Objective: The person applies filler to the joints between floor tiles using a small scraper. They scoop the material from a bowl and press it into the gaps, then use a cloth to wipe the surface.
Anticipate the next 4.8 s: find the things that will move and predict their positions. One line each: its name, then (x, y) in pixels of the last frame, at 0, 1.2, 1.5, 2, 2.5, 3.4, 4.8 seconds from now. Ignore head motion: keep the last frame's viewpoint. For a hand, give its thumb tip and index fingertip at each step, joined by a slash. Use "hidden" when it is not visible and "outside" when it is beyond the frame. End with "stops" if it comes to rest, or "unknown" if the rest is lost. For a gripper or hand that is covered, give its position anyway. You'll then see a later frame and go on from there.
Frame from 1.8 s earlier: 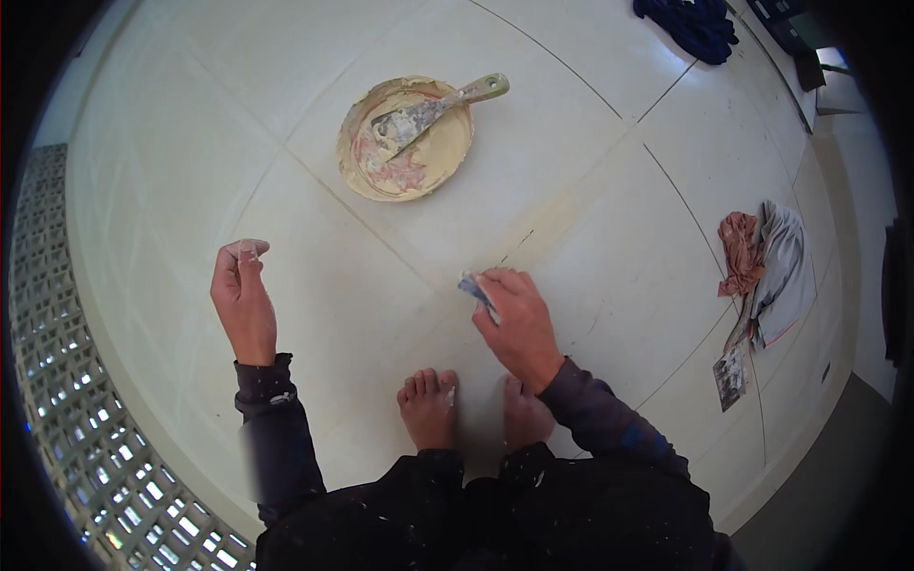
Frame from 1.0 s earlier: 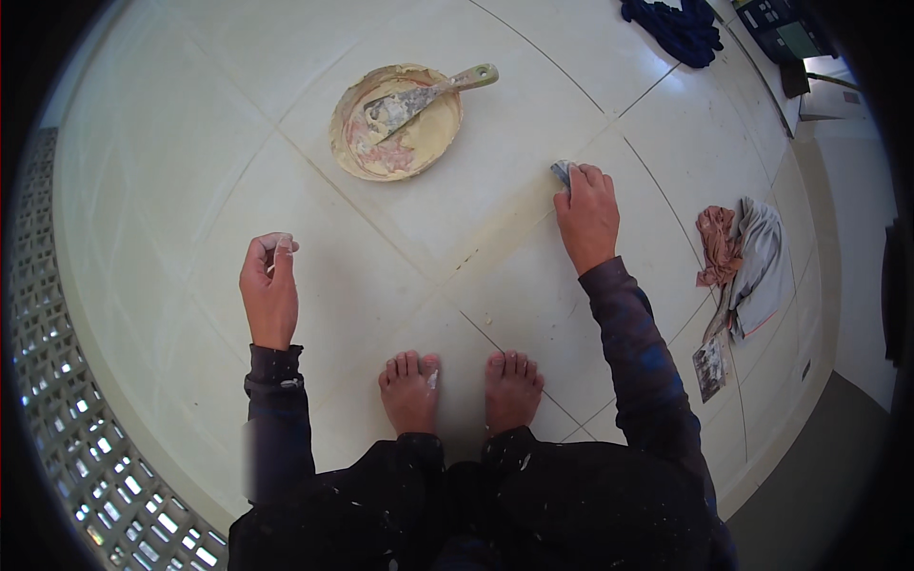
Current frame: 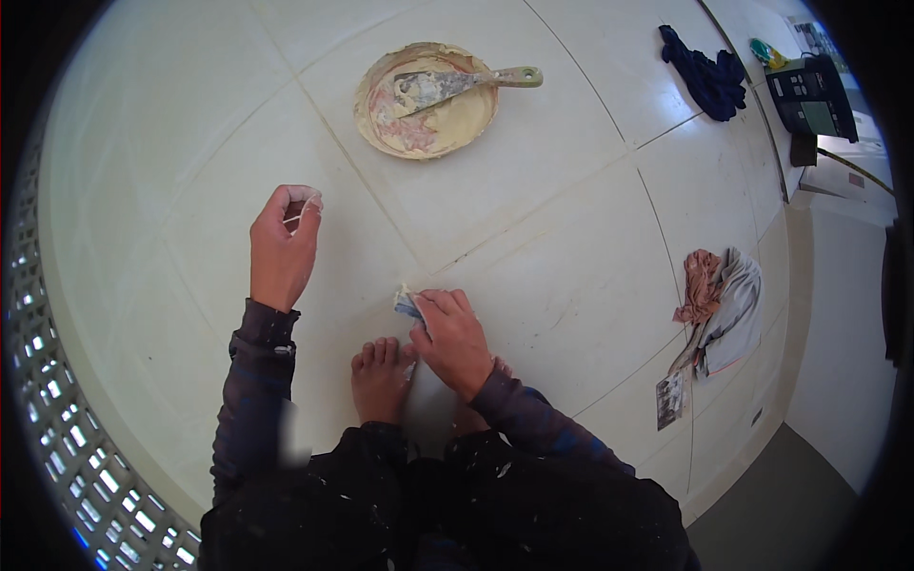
small filler scraper: (407, 303) (576, 214) (438, 346) (676, 90) (688, 66) (818, 151) (796, 88)
bowl of filler with putty knife: (426, 100) (426, 100) (424, 109) (436, 86) (456, 74) (587, 18) (615, 26)
dark blue cloth: (707, 79) (707, 79) (707, 79) (707, 79) (707, 79) (785, 142) (768, 170)
left hand: (313, 199)/(314, 200) (380, 171)/(375, 156) (368, 120)/(374, 121) (386, 51)/(384, 51) (507, 1)/(499, 2) (732, 54)/(713, 61) (754, 43)/(739, 37)
right hand: (428, 318)/(426, 291) (557, 251)/(561, 222) (472, 346)/(462, 318) (681, 100)/(677, 98) (699, 79)/(689, 73) (820, 153)/(817, 149) (799, 95)/(798, 89)

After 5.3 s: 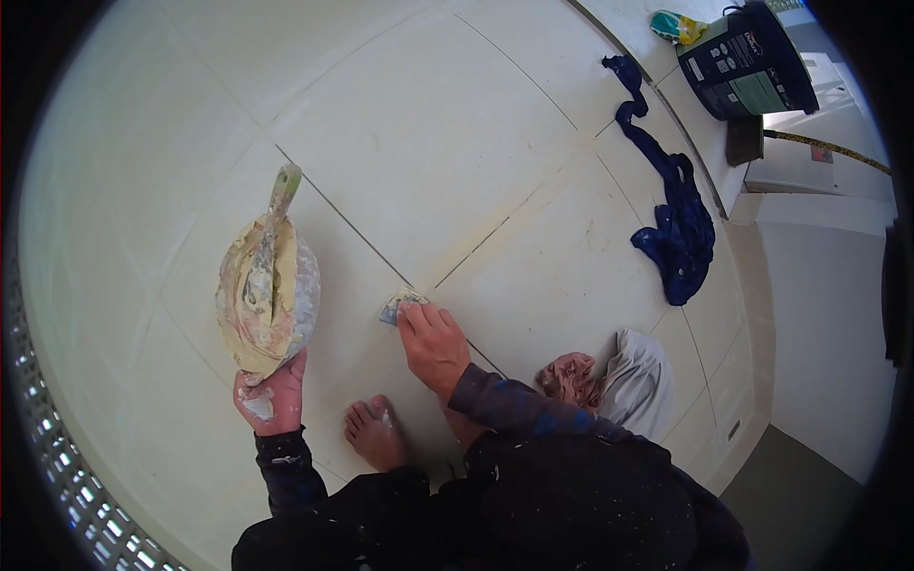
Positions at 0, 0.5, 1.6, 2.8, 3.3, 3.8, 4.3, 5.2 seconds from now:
small filler scraper: (398, 308) (541, 191) (280, 392) (450, 257) (408, 309) (312, 388) (316, 400) (252, 203)
bowl of filler with putty knife: (267, 294) (245, 316) (277, 359) (262, 303) (229, 336) (202, 366) (183, 394) (180, 336)
left hand: (246, 364)/(252, 322) (237, 394)/(236, 342) (263, 422)/(257, 369) (242, 367)/(247, 331) unknown
right hand: (410, 332)/(405, 311) (548, 213)/(549, 195) (296, 398)/(296, 389) (463, 274)/(455, 255) (415, 322)/(414, 301) (331, 399)/(317, 385) (335, 402)/(322, 387) (271, 197)/(253, 199)

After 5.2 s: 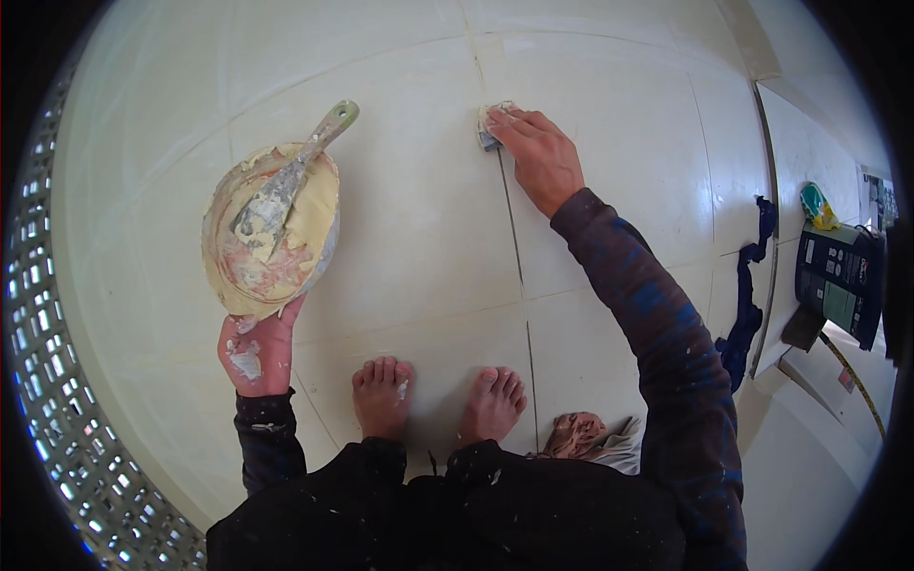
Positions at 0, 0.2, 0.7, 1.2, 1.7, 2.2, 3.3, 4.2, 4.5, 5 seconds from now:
small filler scraper: (491, 127) (485, 234) (491, 203) (452, 129) (424, 80) (428, 125) (492, 20) (393, 102) (563, 68) (509, 192)
bowl of filler with putty knife: (271, 228) (270, 251) (230, 284) (226, 242) (240, 243) (228, 259) (234, 248) (260, 230) (264, 238) (279, 207)
left hand: (230, 311)/(244, 263) (233, 331)/(246, 282) (199, 360)/(211, 310) (190, 319)/(205, 274) (202, 320)/(216, 275) (197, 332)/(209, 289) (197, 327)/(214, 279) (228, 308)/(235, 261) (229, 322)/(240, 272) (245, 304)/(255, 246)
right hand: (521, 140)/(496, 124) (502, 254)/(488, 238) (517, 217)/(494, 191) (485, 129)/(454, 113) (444, 79)/(434, 79) (463, 134)/(431, 112) (502, 36)/(503, 19) (410, 121)/(409, 117) (565, 85)/(565, 83) (538, 205)/(521, 189)

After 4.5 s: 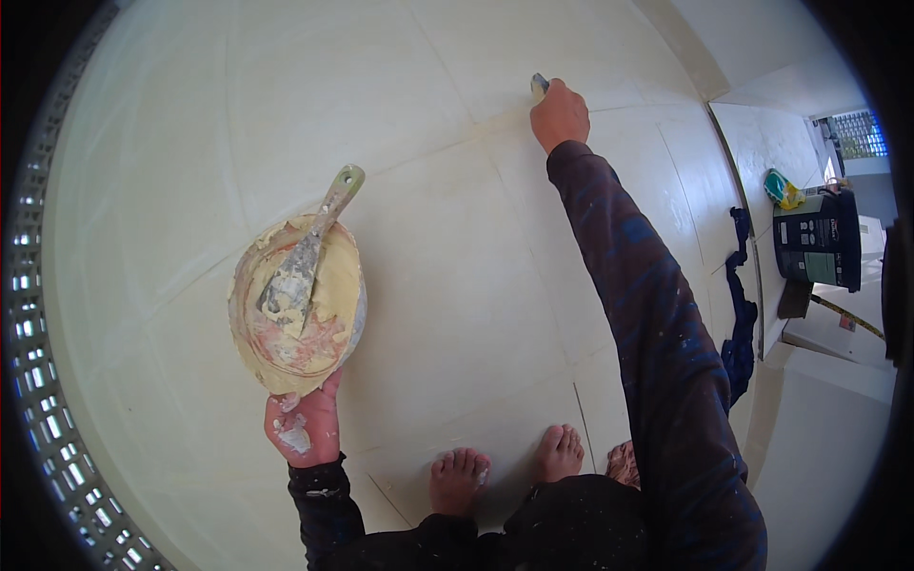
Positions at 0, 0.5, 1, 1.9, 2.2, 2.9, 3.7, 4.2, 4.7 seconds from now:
small filler scraper: (538, 86) (522, 214) (721, 306) (737, 181) (763, 229) (704, 128) (732, 192) (727, 146) (747, 224)
bowl of filler with putty knife: (297, 303) (307, 269) (350, 338) (615, 338) (703, 378) (648, 224) (688, 194) (721, 223) (714, 207)
left hand: (275, 388)/(278, 340) (289, 366)/(289, 310) (358, 461)/(328, 386) (666, 423)/(609, 387) (747, 448)/(700, 432) (698, 274)/(654, 255) (724, 240)/(684, 212) (749, 272)/(717, 240) (746, 252)/(705, 223)
right hand: (545, 101)/(544, 99) (552, 219)/(532, 208) (728, 316)/(724, 303) (745, 190)/(740, 179) (768, 233)/(762, 224) (711, 126)/(703, 124) (739, 205)/(734, 191) (734, 153)/(728, 144) (752, 230)/(750, 222)

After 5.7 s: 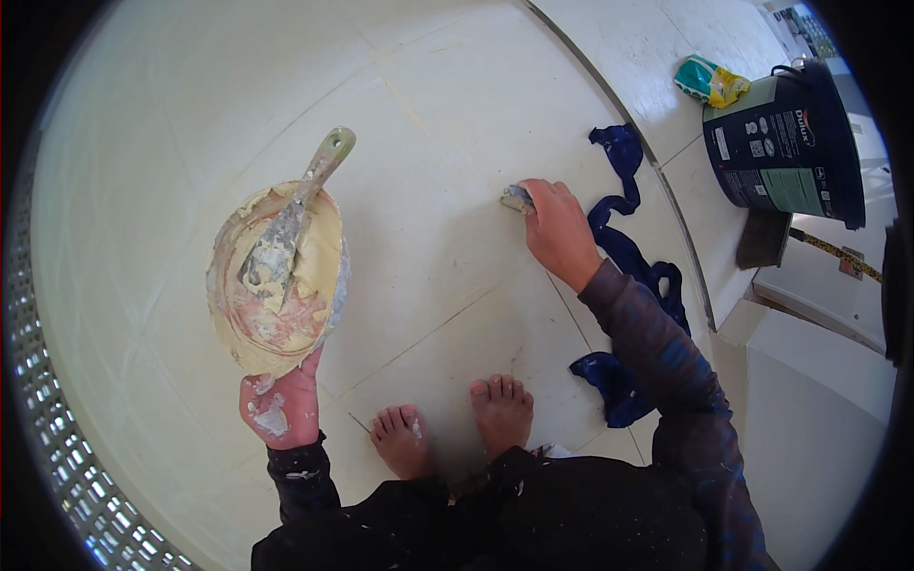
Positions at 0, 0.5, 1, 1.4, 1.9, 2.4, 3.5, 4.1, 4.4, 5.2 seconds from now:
small filler scraper: (516, 198) (504, 117) (523, 330) (422, 47) (497, 214) (423, 88) (685, 196) (688, 191) (639, 218) (580, 280)
bowl of filler with putty knife: (277, 278) (267, 280) (255, 296) (258, 278) (265, 280) (258, 280) (405, 264) (409, 246) (395, 254) (346, 280)
dark blue cloth: (617, 371) (617, 371) (617, 371) (617, 371) (617, 371) (617, 371) (738, 334) (765, 378) stops
left hand: (258, 374)/(253, 315) (245, 373)/(242, 318) (236, 388)/(234, 326) (237, 375)/(237, 317) (250, 372)/(244, 319) (236, 377)/(236, 316) (367, 392)/(350, 306) (378, 358)/(363, 284) unknown
right hand: (536, 209)/(524, 195) (524, 123)/(509, 106) (548, 337)/(535, 318) (444, 51)/(429, 40) (523, 217)/(504, 206) (448, 92)/(426, 81) (683, 211)/(686, 196) (691, 204)/(695, 186) (641, 240)/(645, 222) (588, 303)/(591, 281)

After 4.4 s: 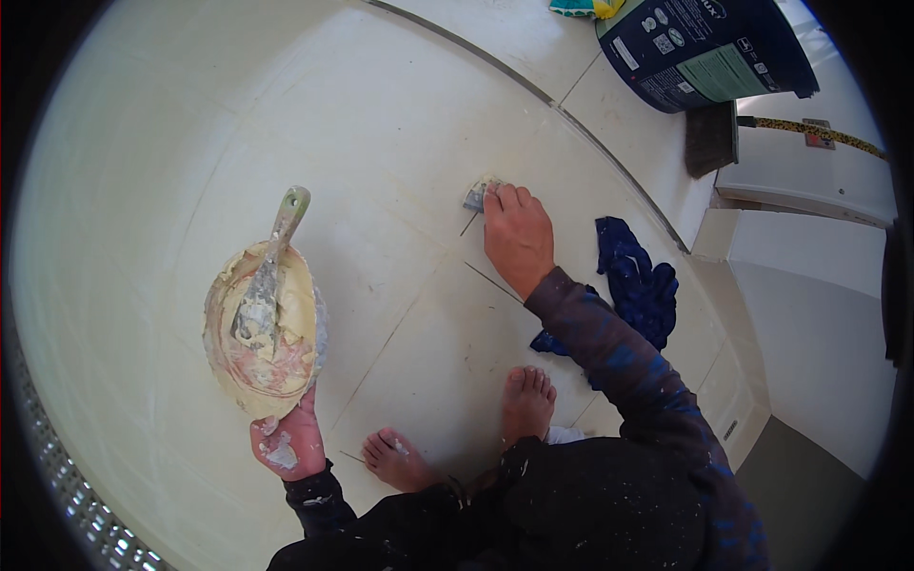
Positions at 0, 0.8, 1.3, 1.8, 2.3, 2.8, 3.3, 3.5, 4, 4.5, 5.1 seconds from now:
small filler scraper: (481, 194) (417, 288) (463, 218) (539, 129) (550, 179) (600, 336) (571, 168) (609, 136) (668, 261) (695, 419) (672, 488)
bowl of filler with putty knife: (260, 323) (234, 353) (239, 364) (243, 342) (254, 348) (294, 337) (291, 330) (254, 371) (476, 316) (691, 234) (726, 301)
dark blue cloth: (636, 288) (636, 288) (636, 288) (636, 288) (636, 288) (636, 288) (573, 230) (547, 234) (546, 219) stops
white-grey cloth: (566, 435) (566, 435) (566, 435) (566, 435) (566, 435) (566, 435) (566, 435) (566, 435) (566, 435) (574, 468) (580, 500)
right hand: (493, 216)/(491, 195) (432, 306)/(429, 285) (479, 235)/(477, 215) (548, 148)/(548, 132) (557, 197)/(557, 175) (607, 353)/(611, 334) (575, 189)/(586, 168) (618, 154)/(623, 136) (667, 274)/(671, 260) (695, 428)/(697, 421) (667, 495)/(673, 493)

